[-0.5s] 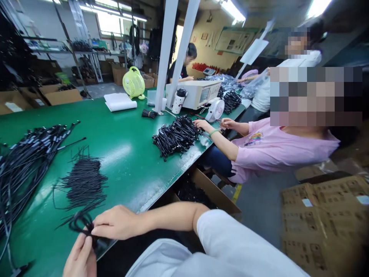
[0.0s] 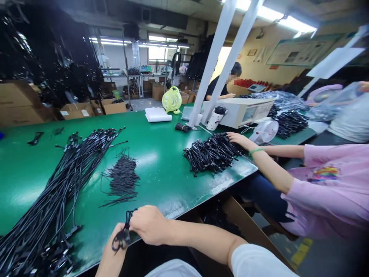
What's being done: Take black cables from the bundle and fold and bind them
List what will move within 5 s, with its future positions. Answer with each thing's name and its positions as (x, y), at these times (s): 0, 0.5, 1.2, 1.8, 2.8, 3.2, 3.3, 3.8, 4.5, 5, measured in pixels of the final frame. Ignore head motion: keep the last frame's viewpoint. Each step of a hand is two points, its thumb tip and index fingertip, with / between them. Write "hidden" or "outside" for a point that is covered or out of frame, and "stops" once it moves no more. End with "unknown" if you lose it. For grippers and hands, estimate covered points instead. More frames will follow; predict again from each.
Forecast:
black cable: (125, 231) (132, 224) (130, 222) (135, 227) (203, 160) hidden hidden hidden hidden (169, 184)
black cable: hidden hidden hidden hidden hidden hidden hidden (70, 197) outside (105, 241)
left hand: (134, 233)/(133, 235) (138, 235)/(144, 245) (132, 228)/(136, 214) (143, 240)/(149, 223) (127, 226)/(130, 222) (56, 237)/(60, 226) (43, 234)/(43, 225) (52, 213)/(67, 209) unknown
right hand: (128, 230)/(136, 231) (131, 220)/(137, 229) (130, 233)/(134, 236) (133, 225)/(135, 211) (199, 165)/(201, 159) unknown

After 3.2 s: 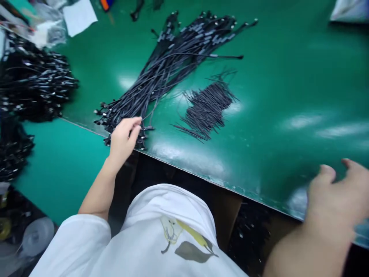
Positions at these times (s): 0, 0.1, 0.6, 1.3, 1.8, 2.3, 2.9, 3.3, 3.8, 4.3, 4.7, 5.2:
black cable: hidden hidden (156, 98) (81, 33) (177, 163) (177, 146) (169, 157) (185, 161) (187, 158) (194, 171) (195, 178) (203, 172)
left hand: (141, 126)/(143, 119) (134, 117)/(134, 110) (143, 106)/(152, 109) unknown

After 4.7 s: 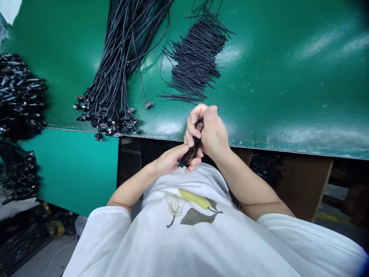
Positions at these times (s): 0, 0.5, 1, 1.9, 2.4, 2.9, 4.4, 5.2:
black cable: (193, 146) (201, 138) (205, 138) (174, 123) (184, 139) (184, 141) (185, 128) (192, 126)
black twist tie: hidden hidden hidden (173, 125) hidden hidden (185, 126) hidden
left hand: (193, 143)/(200, 156) (204, 137)/(206, 148) (206, 148)/(196, 158) (177, 121)/(184, 117) (181, 140)/(188, 129) (186, 144)/(192, 139) (186, 126)/(191, 102) (192, 135)/(196, 120)
right hand: (216, 103)/(193, 122) (221, 95)/(205, 110) (208, 129)/(200, 132) (184, 130)/(182, 132) unknown

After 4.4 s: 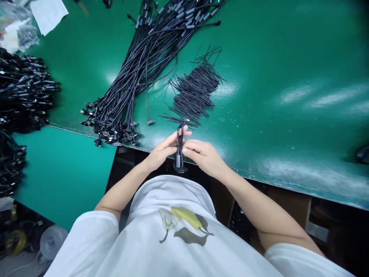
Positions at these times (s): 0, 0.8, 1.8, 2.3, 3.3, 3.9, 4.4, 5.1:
black cable: (180, 148) (186, 147) (186, 137) (189, 138) (324, 119) hidden hidden hidden
black cable: (147, 63) (147, 63) (147, 63) (147, 63) (147, 63) (151, 68) (182, 83) (108, 95)
black twist tie: (180, 146) hidden (187, 137) (190, 138) hidden hidden hidden hidden
left hand: (181, 147)/(187, 127) (185, 155)/(190, 142) (174, 139)/(174, 131) (179, 139)/(181, 135) (154, 119)/(147, 104) (160, 116)/(155, 103) (90, 175)/(113, 148) (5, 175)/(38, 169)
right hand: (181, 150)/(186, 158) (189, 147)/(186, 142) (194, 142)/(196, 141) (197, 142)/(196, 143) (315, 129)/(318, 124) outside (152, 69)/(149, 54) (129, 75)/(129, 59)

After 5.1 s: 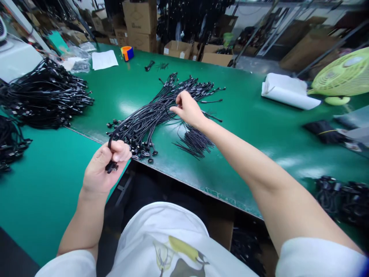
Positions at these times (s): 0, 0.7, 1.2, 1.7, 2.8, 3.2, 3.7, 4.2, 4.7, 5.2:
black cable: (147, 117) (178, 127) (173, 161) (193, 175) (197, 195) (198, 185) (199, 176) (199, 186) (207, 185) (209, 177)
left hand: (111, 145)/(121, 149) (55, 158)/(73, 149) (174, 194)/(178, 188) (179, 179)/(187, 188) (205, 193)/(199, 202) (204, 182)/(203, 186) (196, 177)/(193, 183) (195, 200)/(196, 191) (205, 190)/(200, 201) (205, 188)/(200, 195)

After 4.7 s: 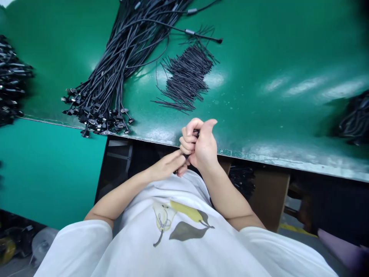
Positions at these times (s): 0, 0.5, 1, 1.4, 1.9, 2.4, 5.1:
black cable: (190, 148) (193, 138) (173, 124) (182, 127) (187, 137) (178, 152) hidden
black twist tie: hidden hidden (207, 91) (179, 131) hidden hidden hidden
left hand: (188, 155)/(187, 164) (193, 149)/(189, 156) (178, 128)/(176, 136) (184, 130)/(189, 124) (183, 147)/(185, 148) (179, 159)/(176, 153) unknown
right hand: (221, 113)/(190, 134) (211, 112)/(192, 131) (216, 90)/(217, 91) (190, 137)/(190, 140) (179, 151)/(181, 148) unknown

